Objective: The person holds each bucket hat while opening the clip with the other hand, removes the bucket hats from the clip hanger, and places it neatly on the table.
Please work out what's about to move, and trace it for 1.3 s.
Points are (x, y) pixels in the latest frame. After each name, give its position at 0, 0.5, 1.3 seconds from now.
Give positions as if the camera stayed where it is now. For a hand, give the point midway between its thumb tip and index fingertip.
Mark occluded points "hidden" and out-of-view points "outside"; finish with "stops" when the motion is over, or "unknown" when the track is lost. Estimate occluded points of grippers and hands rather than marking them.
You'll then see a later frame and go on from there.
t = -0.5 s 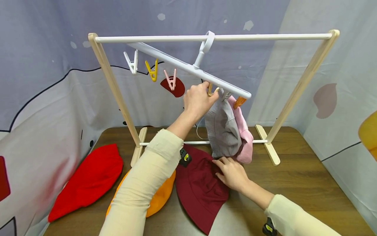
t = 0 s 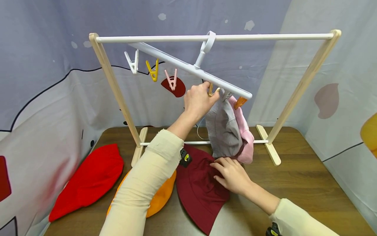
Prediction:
right hand: (212, 169) (215, 159) (226, 145)

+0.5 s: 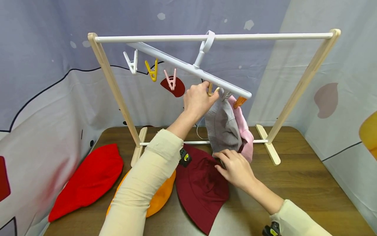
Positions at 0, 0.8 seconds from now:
right hand: (215, 159) (225, 144)

